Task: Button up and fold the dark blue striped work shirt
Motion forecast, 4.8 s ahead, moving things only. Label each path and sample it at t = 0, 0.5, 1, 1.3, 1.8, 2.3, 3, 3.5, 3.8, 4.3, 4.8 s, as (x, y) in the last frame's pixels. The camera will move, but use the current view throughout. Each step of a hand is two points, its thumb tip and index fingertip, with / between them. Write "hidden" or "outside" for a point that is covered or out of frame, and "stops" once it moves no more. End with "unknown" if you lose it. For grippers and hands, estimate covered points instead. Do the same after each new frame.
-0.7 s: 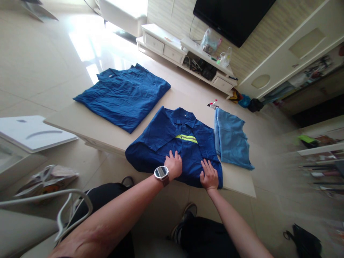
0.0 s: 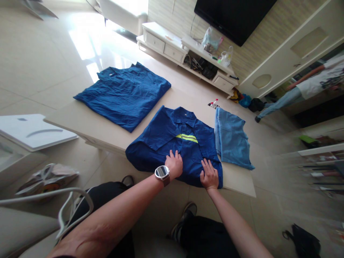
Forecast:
dark blue work shirt with yellow stripes: (179, 149) (179, 149) (179, 149) (179, 149) (176, 145) (176, 144) (177, 145) (180, 156) (183, 165) (189, 185) (203, 225)
right hand: (203, 171)/(201, 160) (202, 171)/(201, 160) (202, 171)/(201, 160) (201, 163)/(199, 157) (181, 132)/(181, 127) (175, 125)/(176, 120) (215, 161)/(213, 161) (206, 192)/(206, 186) unknown

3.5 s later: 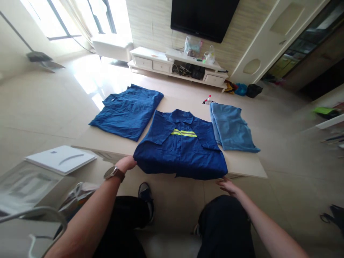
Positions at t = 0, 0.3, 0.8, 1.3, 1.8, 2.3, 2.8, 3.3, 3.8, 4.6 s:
dark blue work shirt with yellow stripes: (182, 151) (184, 156) (188, 168) (198, 185) (197, 194) (188, 145) (183, 144) (192, 152) (188, 170) (232, 198)

